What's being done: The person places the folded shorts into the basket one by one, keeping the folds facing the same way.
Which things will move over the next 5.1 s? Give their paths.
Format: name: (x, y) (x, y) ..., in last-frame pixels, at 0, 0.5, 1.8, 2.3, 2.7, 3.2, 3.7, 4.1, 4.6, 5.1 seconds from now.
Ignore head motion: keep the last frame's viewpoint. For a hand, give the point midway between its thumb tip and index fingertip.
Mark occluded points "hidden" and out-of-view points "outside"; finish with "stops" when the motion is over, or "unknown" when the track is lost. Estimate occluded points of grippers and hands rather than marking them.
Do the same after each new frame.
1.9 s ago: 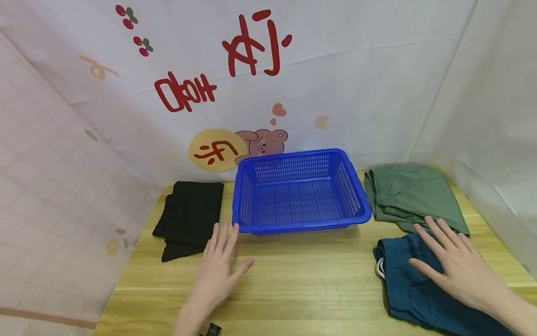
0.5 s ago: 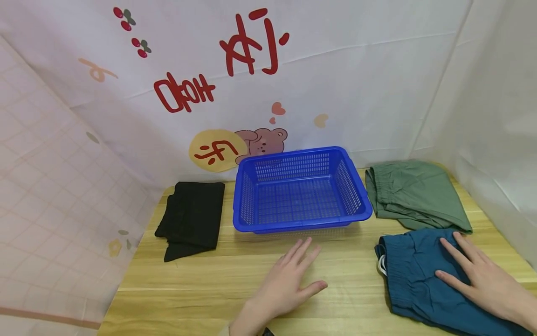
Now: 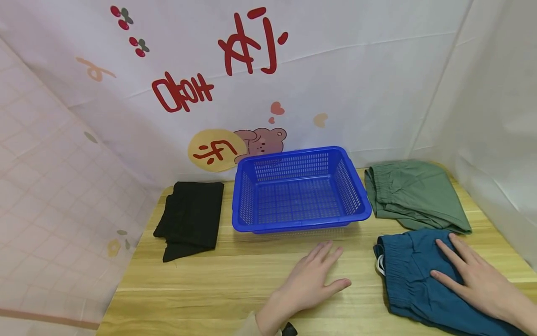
folded teal shorts: (436, 282) (425, 282) (363, 277) (337, 277) (323, 275) stops
left hand: (348, 265) (370, 265) (339, 258) (309, 261) (294, 261) (292, 259) (295, 268) (299, 263) (296, 257) (290, 259)
right hand: (438, 254) (428, 256) (372, 262) (342, 263) (330, 264) (355, 261) (352, 258) (356, 263) (352, 263) (350, 261)

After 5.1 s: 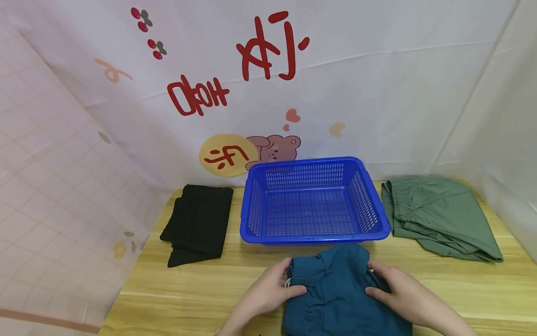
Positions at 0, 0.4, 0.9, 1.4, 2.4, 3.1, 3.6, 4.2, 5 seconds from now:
folded teal shorts: (338, 295) (337, 293) (335, 279) (338, 272) (337, 266) (314, 195) (304, 178) (303, 197) (302, 206)
left hand: (300, 273) (301, 277) (289, 258) (290, 249) (282, 243) (261, 184) (257, 170) (262, 183) (269, 199)
right hand: (365, 280) (364, 281) (373, 257) (375, 247) (370, 238) (339, 166) (327, 152) (320, 172) (320, 189)

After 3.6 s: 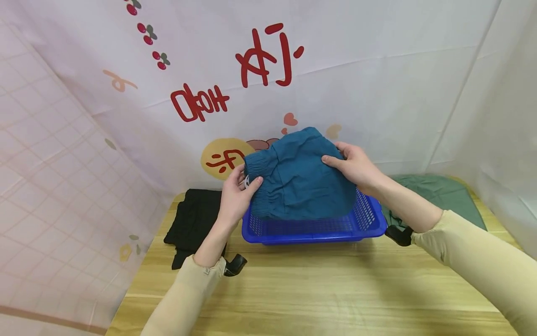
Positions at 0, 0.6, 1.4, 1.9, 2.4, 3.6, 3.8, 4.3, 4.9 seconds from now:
folded teal shorts: (301, 177) (301, 196) (300, 205) stops
left hand: (257, 171) (262, 185) (270, 200) (270, 201) (276, 207) (273, 212) (269, 215) (257, 230) (234, 225)
right hand: (323, 153) (318, 173) (318, 189) (319, 198) (322, 204) (306, 207) (304, 213) (297, 224) (270, 242)

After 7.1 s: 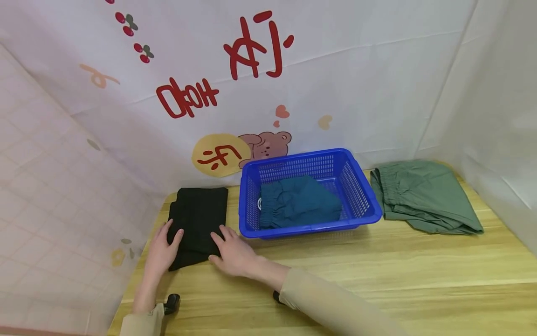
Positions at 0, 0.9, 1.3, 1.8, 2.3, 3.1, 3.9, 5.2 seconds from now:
folded black shorts: (197, 226) (199, 232) (202, 242) (204, 251) (204, 263) (213, 275) (232, 285) (297, 285)
left hand: (175, 226) (176, 232) (170, 239) (177, 248) (179, 250) (184, 261) (201, 275) (261, 271)
right hand: (210, 246) (217, 251) (222, 262) (224, 236) (224, 246) (232, 256) (249, 269) (315, 265)

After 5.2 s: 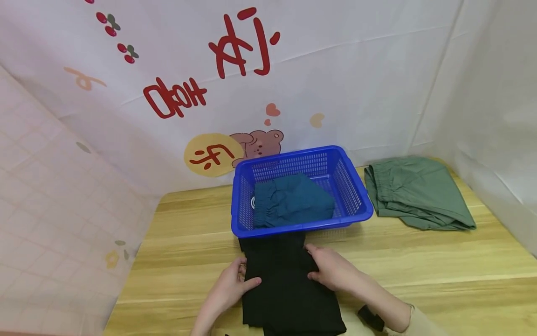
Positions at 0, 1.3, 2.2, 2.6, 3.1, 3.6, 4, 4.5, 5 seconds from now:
folded black shorts: (287, 285) (303, 281) (299, 268) (297, 247) (300, 248) (299, 241) (290, 219) (281, 181) (280, 167)
left hand: (254, 271) (274, 261) (263, 258) (259, 238) (263, 240) (258, 236) (249, 217) (238, 183) (241, 165)
right hand: (308, 264) (323, 261) (325, 250) (332, 226) (331, 226) (334, 217) (324, 194) (311, 155) (306, 144)

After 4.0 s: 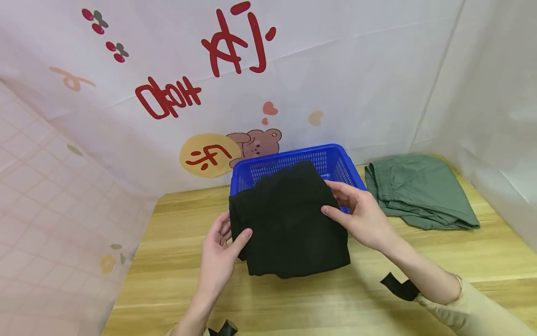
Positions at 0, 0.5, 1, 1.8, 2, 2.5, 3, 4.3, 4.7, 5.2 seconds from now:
folded black shorts: (289, 222) (279, 183) (278, 168) (285, 189) (287, 194) (286, 197) stops
left hand: (246, 220) (235, 185) (237, 167) (251, 180) (255, 183) (256, 189) (259, 197) (274, 192) (289, 205) (313, 218)
right hand: (323, 195) (310, 155) (304, 143) (305, 166) (305, 170) (304, 183) (306, 196) (316, 196) (332, 208) (362, 211)

